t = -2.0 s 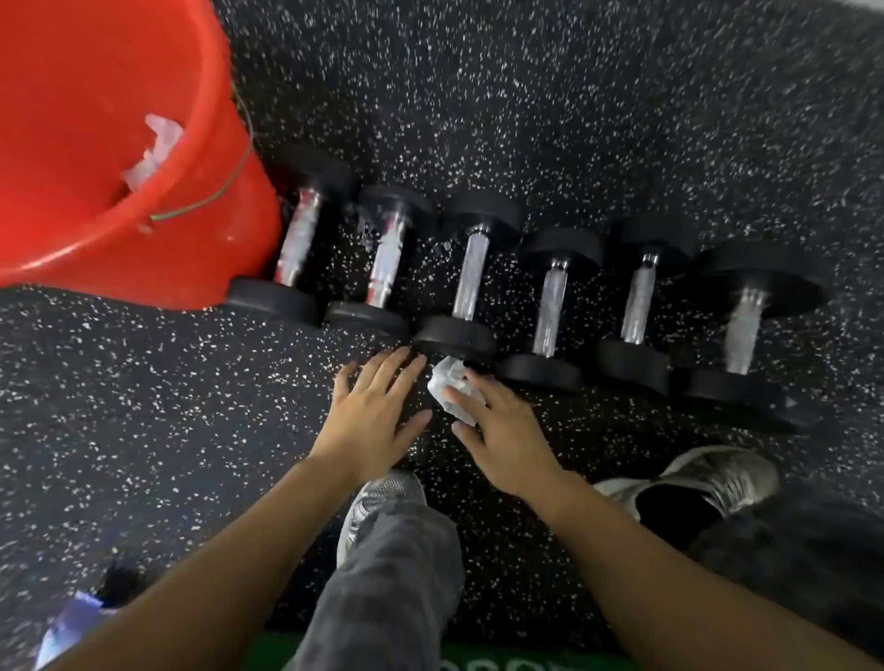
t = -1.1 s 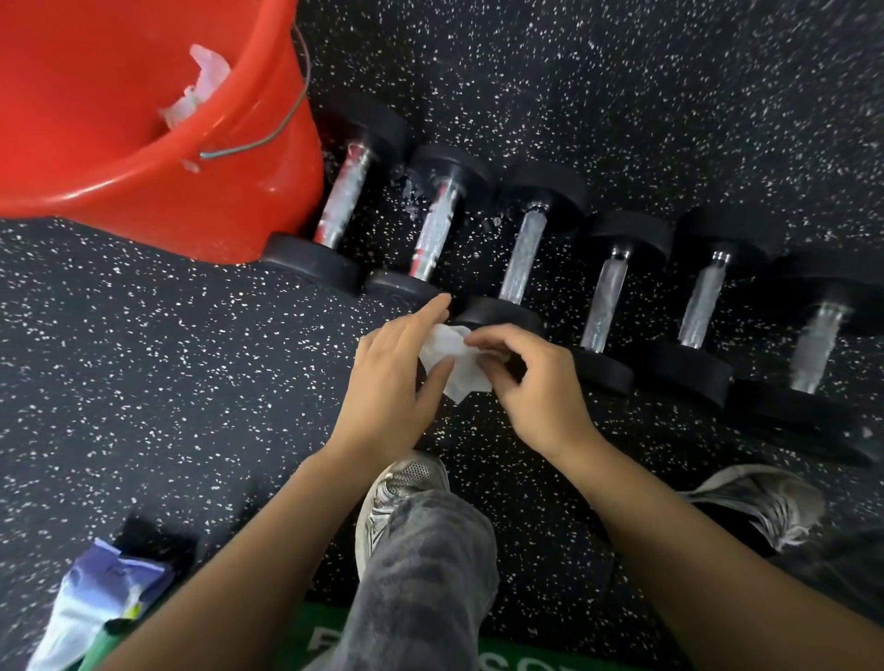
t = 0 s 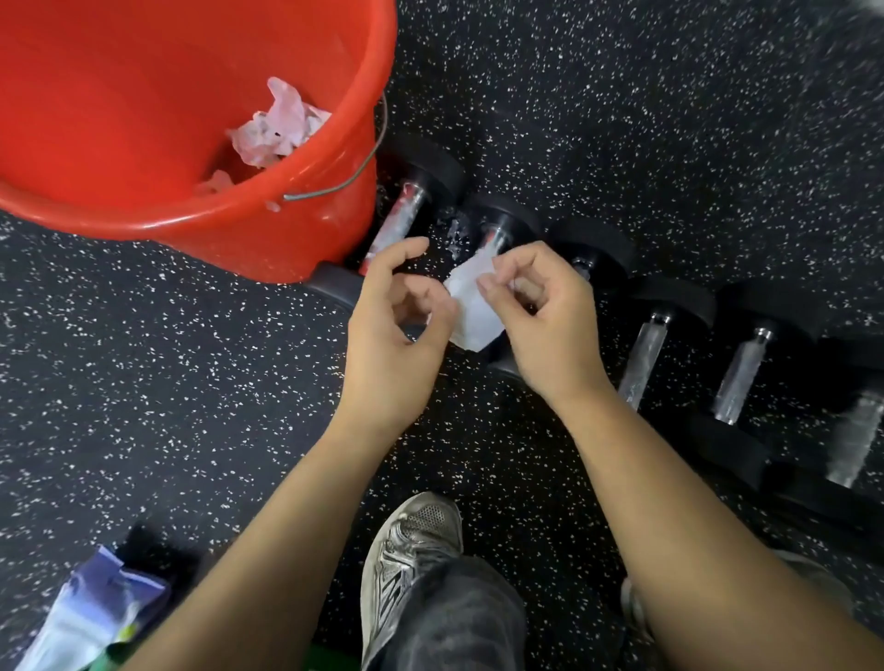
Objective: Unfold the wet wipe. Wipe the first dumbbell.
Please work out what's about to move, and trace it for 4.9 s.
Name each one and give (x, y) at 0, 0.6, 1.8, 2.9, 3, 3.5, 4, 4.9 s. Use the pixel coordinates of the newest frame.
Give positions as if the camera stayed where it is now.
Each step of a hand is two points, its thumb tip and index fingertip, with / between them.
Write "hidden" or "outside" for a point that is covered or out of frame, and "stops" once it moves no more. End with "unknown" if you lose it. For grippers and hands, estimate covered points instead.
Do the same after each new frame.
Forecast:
white wet wipe: (472, 302) (435, 291) (391, 238) (385, 257) (387, 251) (390, 238) (380, 246) (398, 237)
left hand: (448, 307)/(427, 252) (415, 291)/(398, 245) (383, 302)/(339, 239) stops
right hand: (485, 282)/(495, 283) (435, 287)/(418, 256) (385, 240)/(372, 215) (382, 262)/(360, 233) (407, 249)/(375, 230) (387, 238)/(384, 227) (382, 244)/(361, 227) (396, 237)/(379, 214)

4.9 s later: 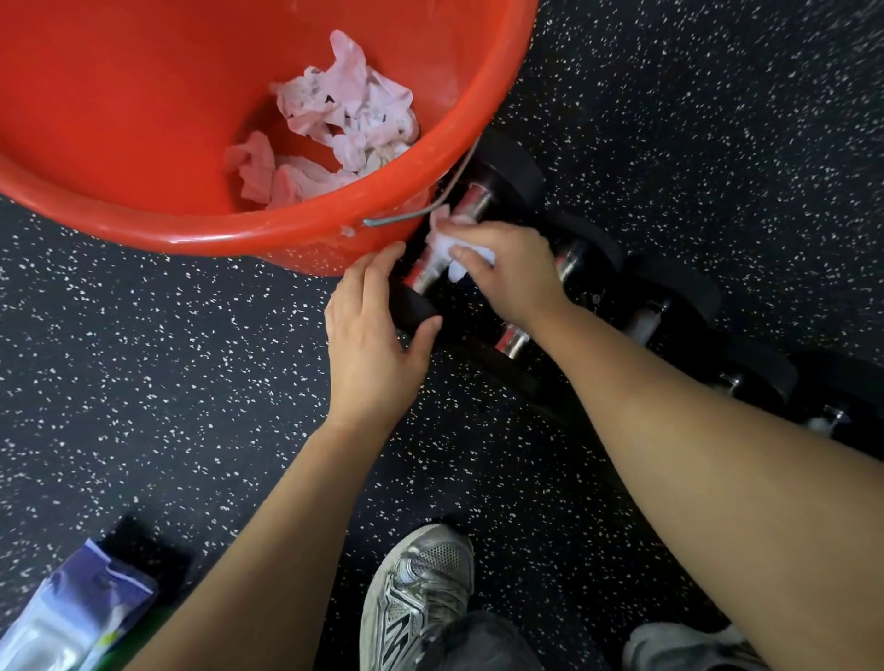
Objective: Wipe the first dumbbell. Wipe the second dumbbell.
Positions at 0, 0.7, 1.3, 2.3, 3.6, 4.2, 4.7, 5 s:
white wet wipe: (456, 246) (430, 275) (424, 276) (441, 262) (504, 338) (518, 328) (542, 285) (503, 342)
left hand: (432, 321)/(394, 249) (434, 324)/(394, 249) (433, 323)/(393, 248) (434, 322)/(396, 249) (537, 364)/(446, 273) stops
right hand: (454, 246)/(439, 216) (424, 283)/(409, 259) (420, 285)/(400, 262) (433, 261)/(418, 241) (514, 354)/(484, 331) (525, 328)/(502, 309) (557, 285)/(542, 258) (516, 350)/(491, 329)

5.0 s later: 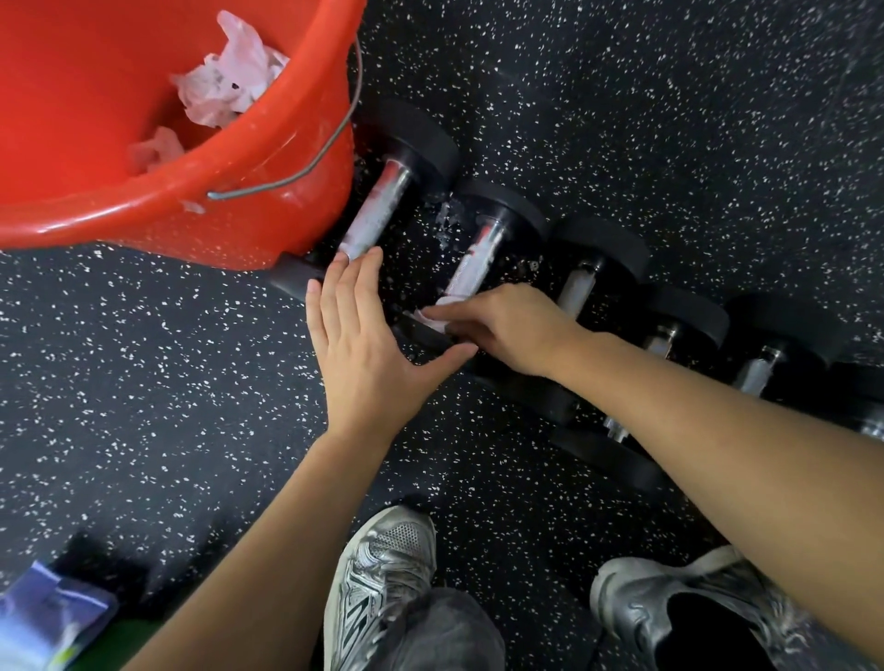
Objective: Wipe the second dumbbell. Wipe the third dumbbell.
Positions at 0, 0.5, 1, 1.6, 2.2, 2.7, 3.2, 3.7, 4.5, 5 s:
white wet wipe: (435, 317) (455, 286) (469, 255) (469, 258) (525, 268) (577, 279) (537, 357) (563, 311) (549, 325) (555, 336)
left hand: (466, 337)/(361, 255) (470, 334)/(363, 258) (471, 335)/(363, 256) (471, 336)/(365, 255) (504, 345)/(406, 247) (566, 392)/(491, 287) stops
right hand: (447, 323)/(423, 305) (470, 286)/(451, 262) (485, 248)/(469, 225) (482, 253)/(467, 231) (535, 271)/(517, 242) (593, 282)/(578, 257) (555, 375)/(525, 354) (566, 319)/(547, 304) (574, 332)/(560, 328) (564, 329)/(558, 310)

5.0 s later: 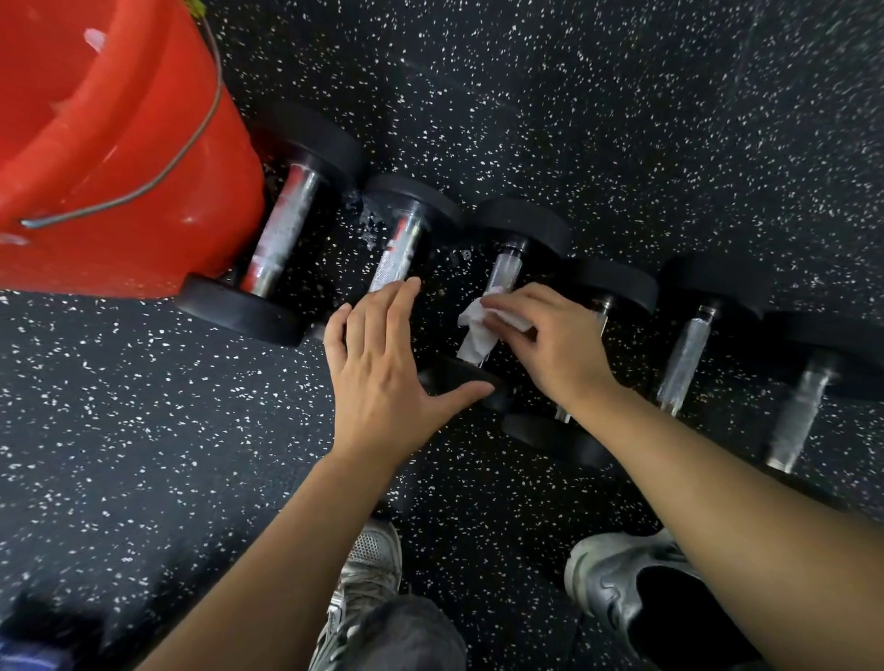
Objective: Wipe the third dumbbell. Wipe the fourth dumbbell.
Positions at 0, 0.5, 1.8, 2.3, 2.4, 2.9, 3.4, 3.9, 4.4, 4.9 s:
white wet wipe: (485, 322) (480, 329) (499, 286) (500, 282) (491, 317) (504, 292) (505, 293) (502, 282) (614, 318) (599, 349)
left hand: (491, 376)/(405, 282) (490, 379)/(408, 283) (493, 381)/(410, 284) (491, 380)/(409, 285) (492, 380)/(410, 285) (492, 379)/(410, 284) (494, 378)/(411, 285) (501, 376)/(428, 285) (596, 436)/(556, 315) (602, 446)/(555, 325)
right hand: (491, 315)/(486, 296) (483, 321)/(472, 299) (494, 320)/(482, 296) (493, 315)/(479, 286) (489, 357)/(466, 330) (495, 329)/(477, 303) (504, 301)/(520, 263) (497, 298)/(499, 265) (625, 332)/(619, 298) (607, 379)/(586, 338)

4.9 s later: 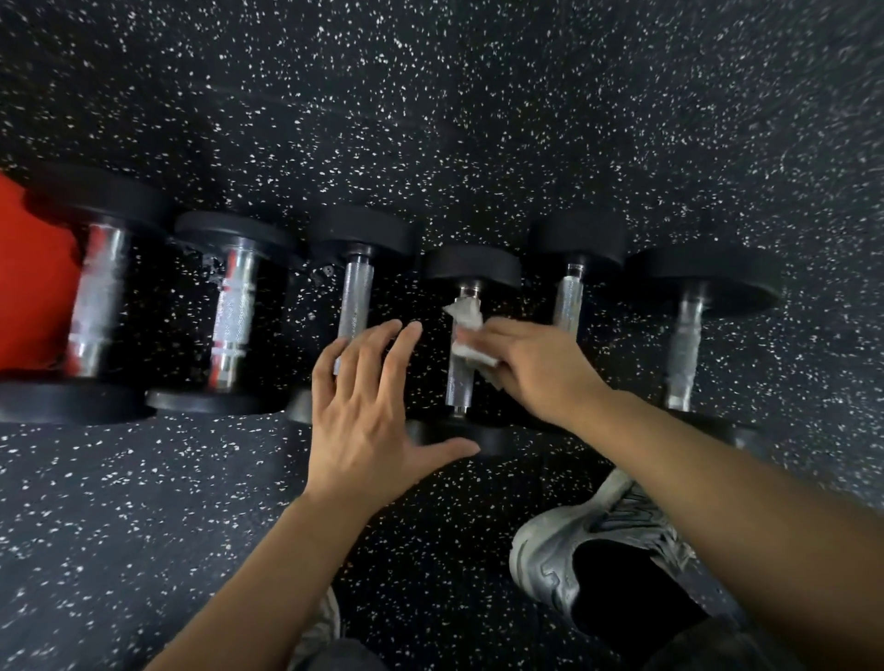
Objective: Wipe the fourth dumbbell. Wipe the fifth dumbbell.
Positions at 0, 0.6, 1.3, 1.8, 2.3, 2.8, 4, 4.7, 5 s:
white wet wipe: (468, 333) (461, 347) (458, 365) (456, 373) (458, 350) (451, 371) (460, 340) (612, 328) (601, 327)
left hand: (478, 435)/(405, 324) (476, 434)/(400, 322) (478, 435)/(401, 322) (476, 435)/(402, 323) (478, 436)/(402, 324) (476, 436)/(402, 324) (479, 434)/(403, 325) (508, 470)/(464, 315) (544, 498)/(504, 349)
right hand: (481, 362)/(454, 326) (467, 354)/(476, 337) (477, 389)/(468, 375) (460, 378)/(440, 350) (466, 363)/(452, 339) (458, 406)/(434, 384) (468, 352)/(449, 328) (621, 328)/(585, 309) (607, 333)/(589, 300)

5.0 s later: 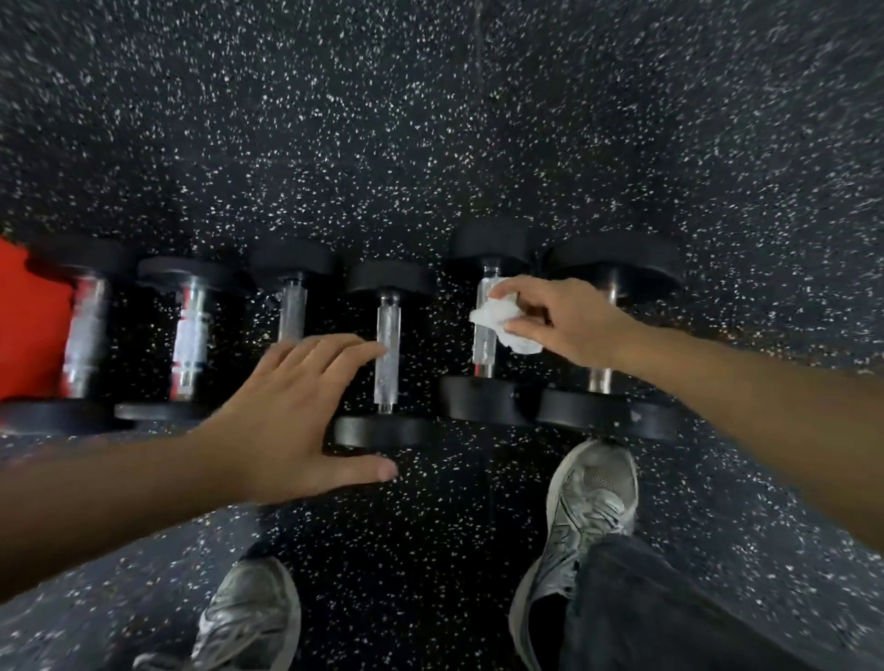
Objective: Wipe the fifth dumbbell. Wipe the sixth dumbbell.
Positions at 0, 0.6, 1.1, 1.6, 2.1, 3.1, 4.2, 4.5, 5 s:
white wet wipe: (503, 321) (482, 328) (485, 320) (485, 337) (478, 315) (479, 311) (623, 321) (603, 356) (637, 337)
left hand: (396, 467)/(384, 345) (483, 394)/(437, 315) (485, 394)/(431, 324) (483, 394)/(430, 329) (482, 391)/(429, 332) (484, 391)/(432, 334) (550, 401)/(499, 334) (586, 403)/(538, 324) (679, 421)/(608, 327)
right hand: (507, 326)/(492, 298) (490, 327)/(474, 313) (494, 326)/(473, 312) (487, 335)/(466, 319) (482, 323)/(466, 308) (485, 321)/(468, 302) (646, 316)/(627, 289) (622, 359)/(593, 332) (652, 336)/(623, 305)

